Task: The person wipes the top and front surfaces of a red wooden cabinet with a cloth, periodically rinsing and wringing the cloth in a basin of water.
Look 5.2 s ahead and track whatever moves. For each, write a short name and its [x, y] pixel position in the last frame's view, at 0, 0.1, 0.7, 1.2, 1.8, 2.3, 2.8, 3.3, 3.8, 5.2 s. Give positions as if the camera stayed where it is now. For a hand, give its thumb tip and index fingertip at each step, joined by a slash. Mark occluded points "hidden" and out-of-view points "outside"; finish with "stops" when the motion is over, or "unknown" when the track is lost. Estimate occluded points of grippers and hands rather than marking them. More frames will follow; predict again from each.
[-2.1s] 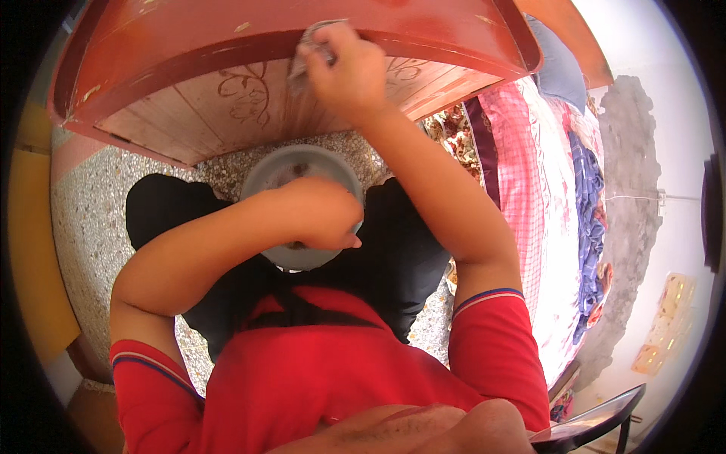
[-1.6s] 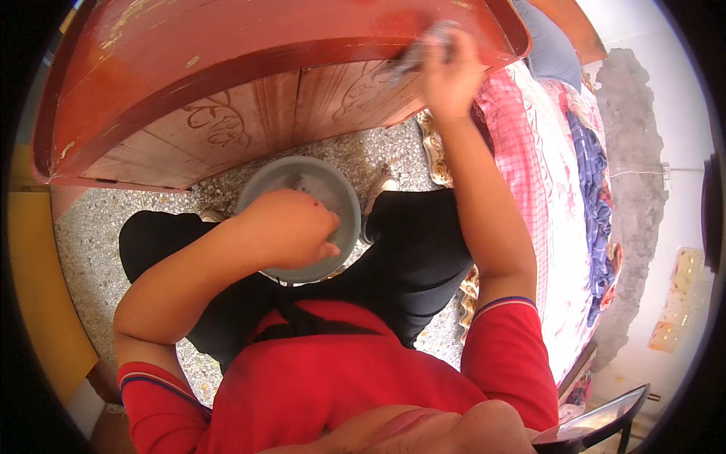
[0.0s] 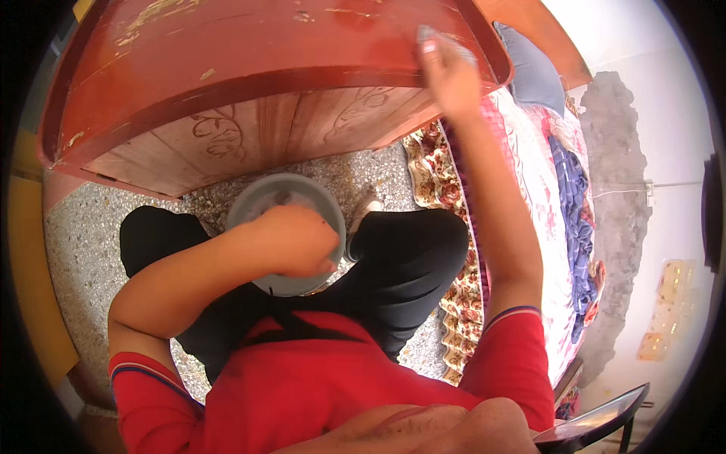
small grey cloth: [445, 45] [428, 45] [456, 55] [475, 80] [436, 69] [467, 61] [116, 100] [437, 42] [116, 91] outside
left hand: [331, 269]/[324, 249] [328, 272]/[320, 254] [318, 269]/[304, 254] [291, 290]/[293, 254] [300, 278]/[302, 247] [316, 286]/[305, 260] [347, 291]/[344, 261] [302, 286]/[290, 266] [338, 304]/[336, 284] [310, 268]/[308, 261]
right hand: [437, 45]/[444, 43] [406, 55]/[417, 44] [453, 47]/[459, 46] [463, 54]/[471, 57] [427, 37]/[438, 39] [465, 45]/[474, 50] [131, 81]/[134, 68] [422, 12]/[433, 10] [121, 68]/[132, 58] outside

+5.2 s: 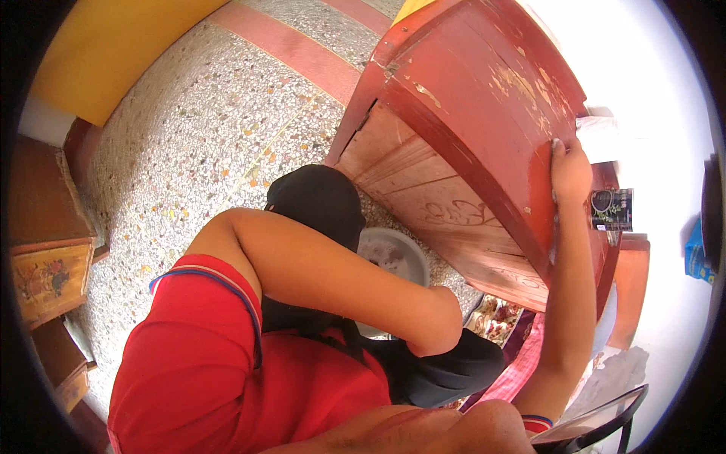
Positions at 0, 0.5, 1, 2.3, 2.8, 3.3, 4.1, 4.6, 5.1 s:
small grey cloth: [556, 170] [484, 137] [575, 279] [464, 137] [544, 209] [570, 229] stops
left hand: [414, 340]/[414, 333] [433, 345]/[433, 343] [436, 369]/[439, 365] [439, 368]/[438, 367] [443, 344]/[442, 341] [442, 343]/[441, 338] [411, 326]/[409, 320] unknown
right hand: [558, 140]/[564, 146] [494, 140]/[503, 140] [584, 269]/[585, 270] [461, 107]/[469, 105] [546, 183]/[548, 182] [469, 302]/[461, 265] [427, 330]/[425, 294] [424, 322]/[424, 290] [425, 314]/[420, 290]

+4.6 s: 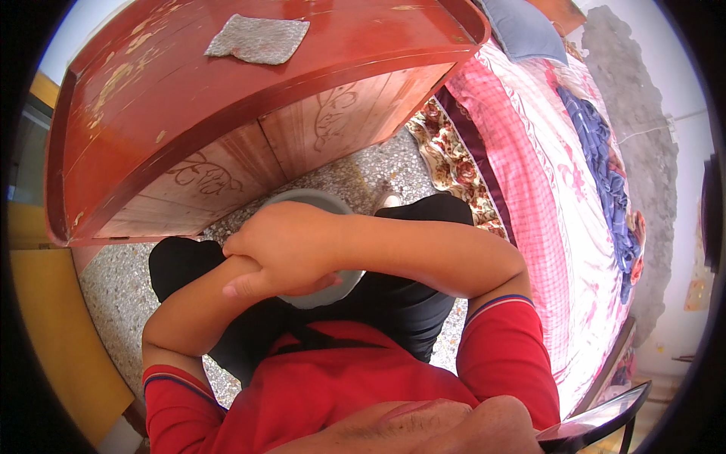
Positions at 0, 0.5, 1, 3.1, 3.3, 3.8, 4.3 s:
right hand: [243, 295]/[247, 257] [226, 295]/[239, 264] [230, 292]/[234, 263] [227, 175]/[194, 154] [267, 105]/[189, 133] [303, 78]/[189, 128] [261, 332]/[210, 280]

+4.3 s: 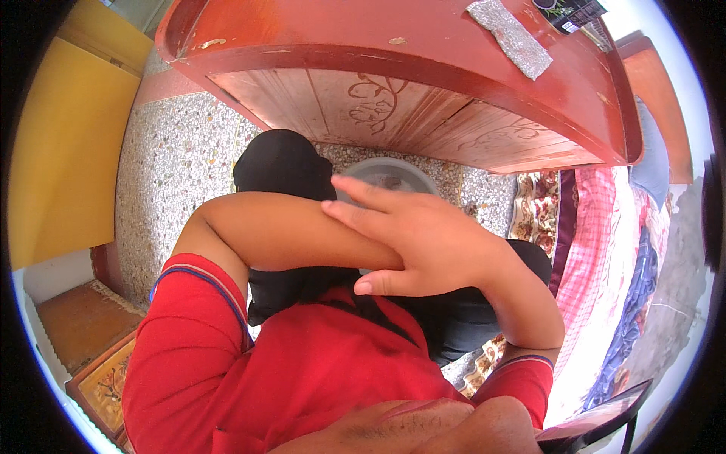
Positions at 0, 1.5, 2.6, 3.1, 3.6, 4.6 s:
small grey cloth: [509, 37] [571, 90] [584, 109] [608, 131] [591, 118] [611, 124]
right hand: [364, 283]/[340, 202] [549, 127]/[575, 103] [561, 137]/[587, 122] [595, 146]/[599, 140] [592, 124]/[596, 127] [609, 127]/[615, 134]

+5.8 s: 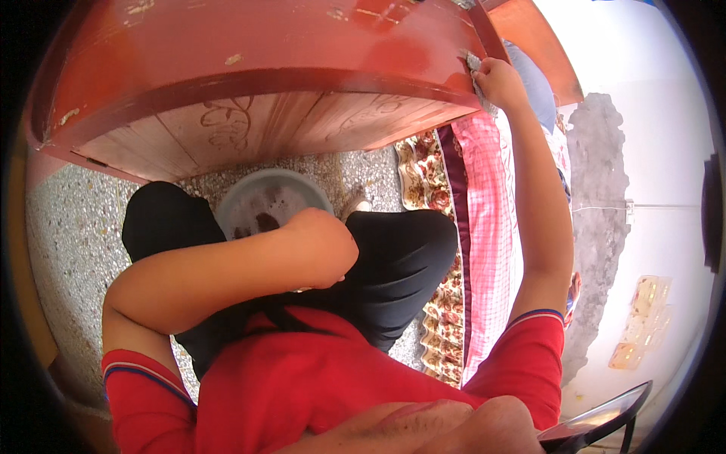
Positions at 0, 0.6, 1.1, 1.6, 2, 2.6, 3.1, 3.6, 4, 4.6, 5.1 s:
small grey cloth: [476, 77] [471, 82] [468, 75] [477, 88] [469, 83] [466, 52] [285, 16] [463, 52] outside [412, 23] [195, 0]
left hand: [336, 280]/[326, 259] [330, 284]/[319, 263] [331, 279]/[322, 260] [332, 287]/[324, 264] [337, 286]/[329, 264] [334, 281]/[324, 259] [342, 287]/[334, 266] [304, 302]/[292, 276] [312, 302]/[299, 279] [315, 297]/[302, 277] [315, 281]/[301, 263]
right hand: [476, 75]/[482, 77] [469, 85]/[477, 86] [468, 68]/[473, 67] [472, 82]/[479, 89] [467, 78]/[473, 82] [464, 41]/[471, 44] [299, 29]/[308, 29] [462, 42]/[468, 45] outside [401, 15]/[411, 16] [199, 6]/outside

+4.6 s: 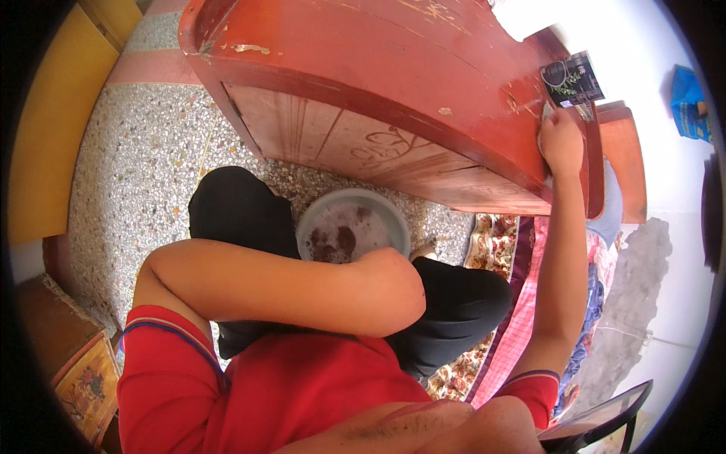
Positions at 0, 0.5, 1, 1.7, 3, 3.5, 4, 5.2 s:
small grey cloth: [547, 123] [391, 14] [448, 7] [471, 33] [339, 35] hidden hidden hidden
left hand: [392, 323]/[388, 303] [397, 310]/[392, 290] [397, 314]/[391, 297] [389, 310]/[385, 289] [385, 296]/[378, 281] [373, 268]/[373, 242] [374, 254]/[369, 237] [358, 244]/[352, 222]
right hand: [542, 113]/[547, 115] [396, 23]/[408, 19] [446, 9]/[458, 11] [474, 38]/[482, 45] [362, 64]/[352, 50] [379, 231]/[373, 222] [350, 261]/[351, 249] [329, 248]/[335, 229]

